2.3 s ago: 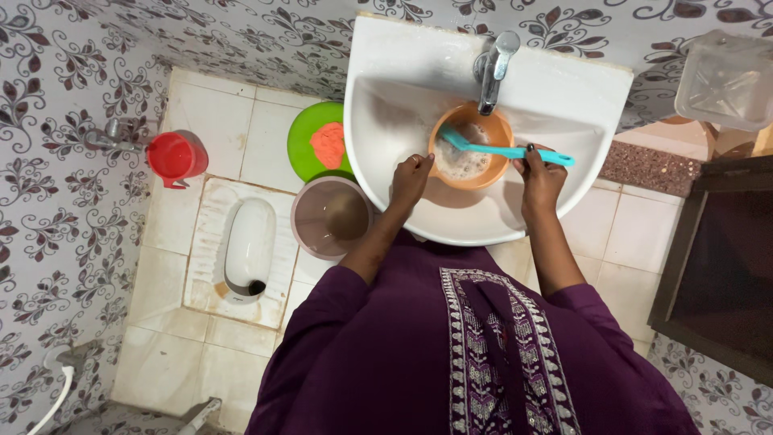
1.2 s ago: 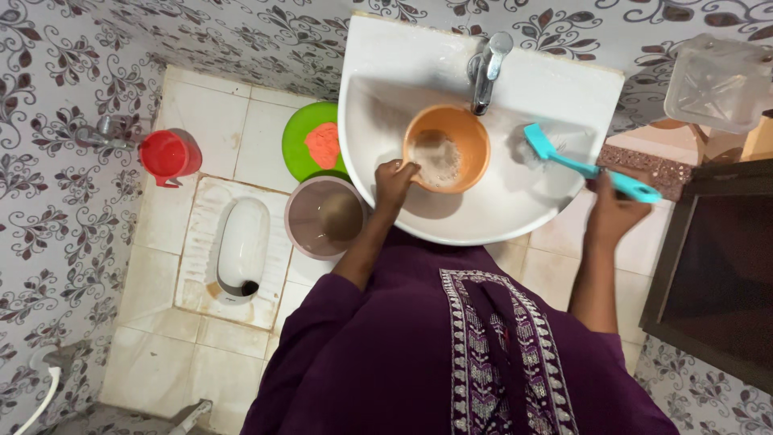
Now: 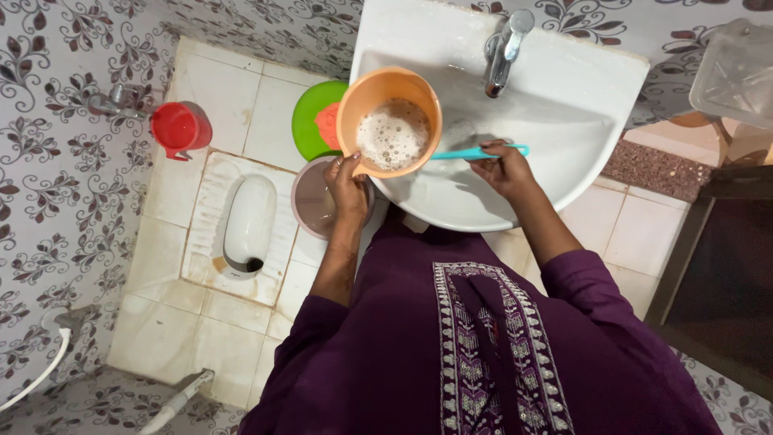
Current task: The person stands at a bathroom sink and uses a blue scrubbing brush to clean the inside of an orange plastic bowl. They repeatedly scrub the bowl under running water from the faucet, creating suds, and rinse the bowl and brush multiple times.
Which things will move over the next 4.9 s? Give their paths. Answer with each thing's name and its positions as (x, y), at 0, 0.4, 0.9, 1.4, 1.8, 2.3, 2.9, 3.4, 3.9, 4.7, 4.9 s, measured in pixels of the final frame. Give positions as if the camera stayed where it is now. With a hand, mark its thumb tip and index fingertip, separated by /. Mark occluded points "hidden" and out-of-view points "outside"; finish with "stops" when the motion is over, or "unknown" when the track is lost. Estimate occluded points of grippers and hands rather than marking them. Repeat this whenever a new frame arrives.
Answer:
orange plastic bowl with handle: (390, 122) (390, 116) (392, 119) (410, 123) (428, 117) (441, 107) (471, 121) (468, 117) stops
turquoise long-handled scrubbing brush: (465, 153) (572, 138) (514, 142) (528, 121) (519, 126) (496, 167) (502, 184) (504, 182) (489, 188) (420, 140) (421, 152)
left hand: (356, 155)/(359, 155) (354, 148)/(358, 147) (355, 151)/(358, 153) (372, 150)/(376, 147) (386, 141)/(389, 144) (406, 137)/(409, 136) (432, 122)/(431, 130) (430, 114)/(422, 122) (391, 104)/(387, 110) (434, 140)/(437, 132) (445, 170)/(443, 143)
right hand: (493, 149)/(492, 145) (586, 138)/(591, 131) (538, 142)/(540, 135) (548, 125)/(551, 112) (536, 131)/(538, 118) (518, 159)/(520, 154) (528, 183)/(527, 178) (531, 182)/(528, 176) (478, 205)/(493, 194) (425, 154)/(432, 146) (436, 155)/(437, 159)

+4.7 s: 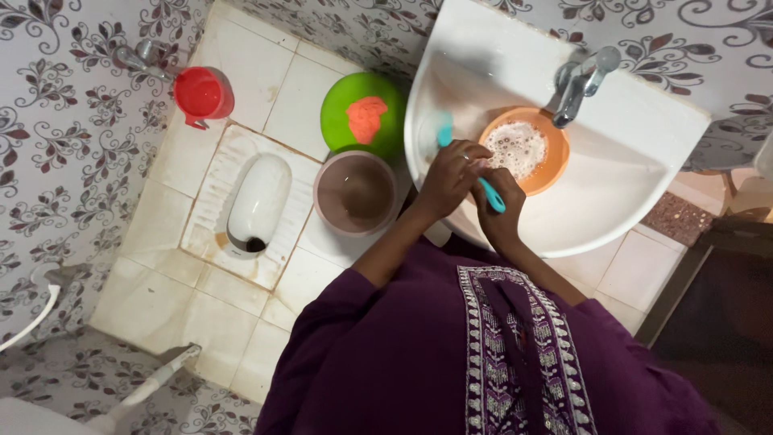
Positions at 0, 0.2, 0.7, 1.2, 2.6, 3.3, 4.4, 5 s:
turquoise long-handled scrubbing brush: (469, 164) (468, 177) (456, 164) (467, 173) (475, 154) (467, 151) (458, 146) (460, 129)
left hand: (485, 168)/(486, 159) (493, 200)/(492, 172) (472, 199)/(469, 166) (482, 194)/(481, 153) (500, 166)/(482, 155) (489, 149)/(476, 151) (488, 179)/(474, 133) (490, 150)/(477, 132)
right hand: (471, 180)/(479, 173) (483, 183)/(482, 186) (455, 190)/(461, 173) (465, 193)/(465, 176) (482, 173)/(479, 168) (480, 166)/(474, 161) (470, 174)/(467, 166) (471, 160)/(470, 154)

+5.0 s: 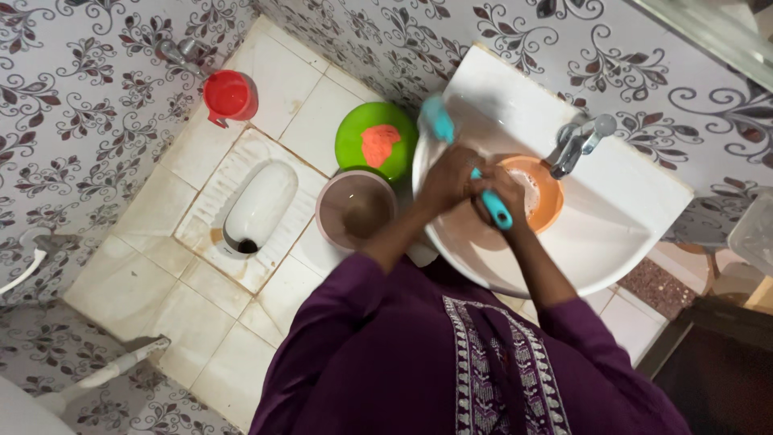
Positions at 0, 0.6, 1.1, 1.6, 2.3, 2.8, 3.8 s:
turquoise long-handled scrubbing brush: (466, 162) (483, 122) (484, 125) (463, 229) (516, 303) (495, 273) (546, 241)
left hand: (491, 185)/(482, 167) (491, 139)/(495, 113) (492, 143)/(496, 116) (470, 222)/(470, 205) (510, 316)/(519, 301) (486, 286)/(500, 265) (463, 191)/(470, 170)
right hand: (472, 191)/(472, 186) (479, 149)/(483, 133) (481, 150)/(486, 136) (459, 234)/(461, 227) (522, 316)/(525, 303) (495, 296)/(501, 278) (546, 275)/(553, 258)

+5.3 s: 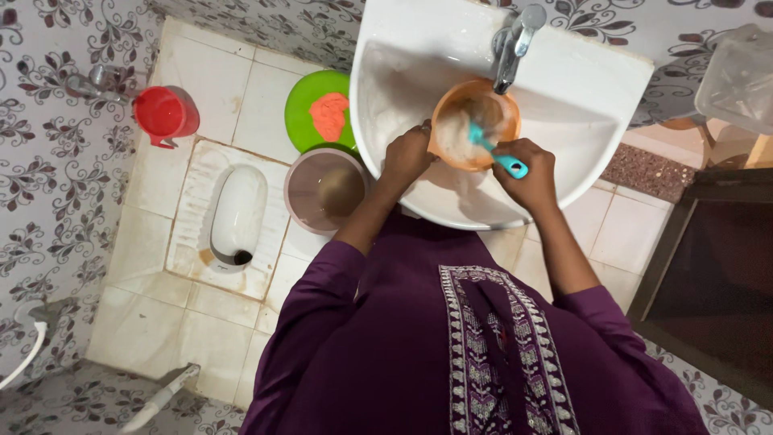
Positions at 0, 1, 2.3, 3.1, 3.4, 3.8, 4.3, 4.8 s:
right hand: (497, 163)/(497, 147) (506, 157)/(506, 144) (507, 162)/(507, 147) (507, 163)/(508, 150) (504, 165)/(505, 150) (511, 162)/(512, 149) stops

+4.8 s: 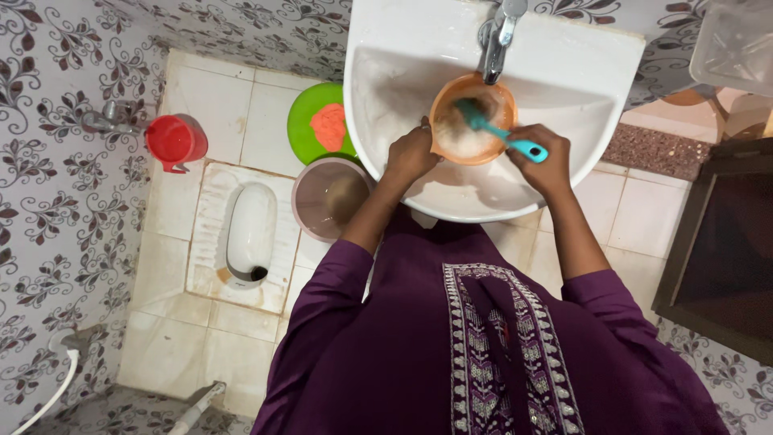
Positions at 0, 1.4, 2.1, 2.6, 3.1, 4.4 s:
turquoise long-handled scrubbing brush: (500, 133) (527, 120) (611, 156) (621, 160) (550, 124) (537, 119)
right hand: (512, 151)/(512, 138) (571, 94)/(566, 94) (655, 174)/(675, 163) (663, 171)/(682, 162) (580, 139)/(592, 127) (578, 90)/(581, 88)

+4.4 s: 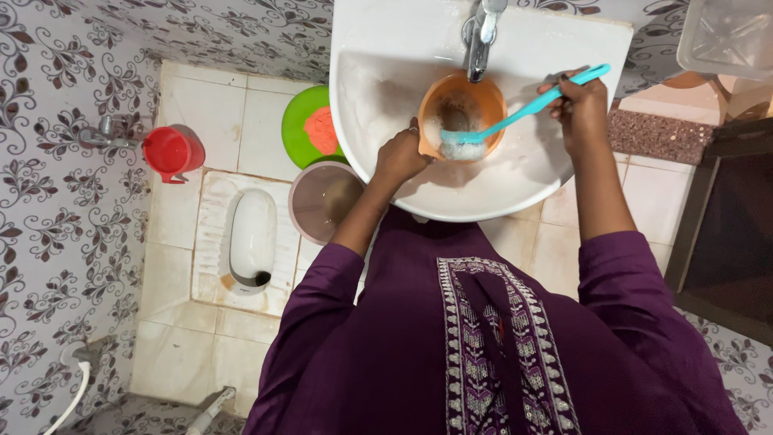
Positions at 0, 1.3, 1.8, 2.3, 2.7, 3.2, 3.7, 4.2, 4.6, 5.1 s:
turquoise long-handled scrubbing brush: (524, 112) (609, 70) (580, 105) (523, 107) (496, 109) (522, 93) (516, 107) (524, 118) (521, 19) (462, 16)
right hand: (563, 81)/(566, 79) (640, 117)/(671, 104) (632, 123)/(654, 109) (557, 127)/(570, 111) (528, 114)/(533, 98) (556, 87)/(564, 68) (544, 87)/(550, 72) (567, 92)/(561, 96) (573, 54)/(597, 44) (500, 40)/(510, 20)

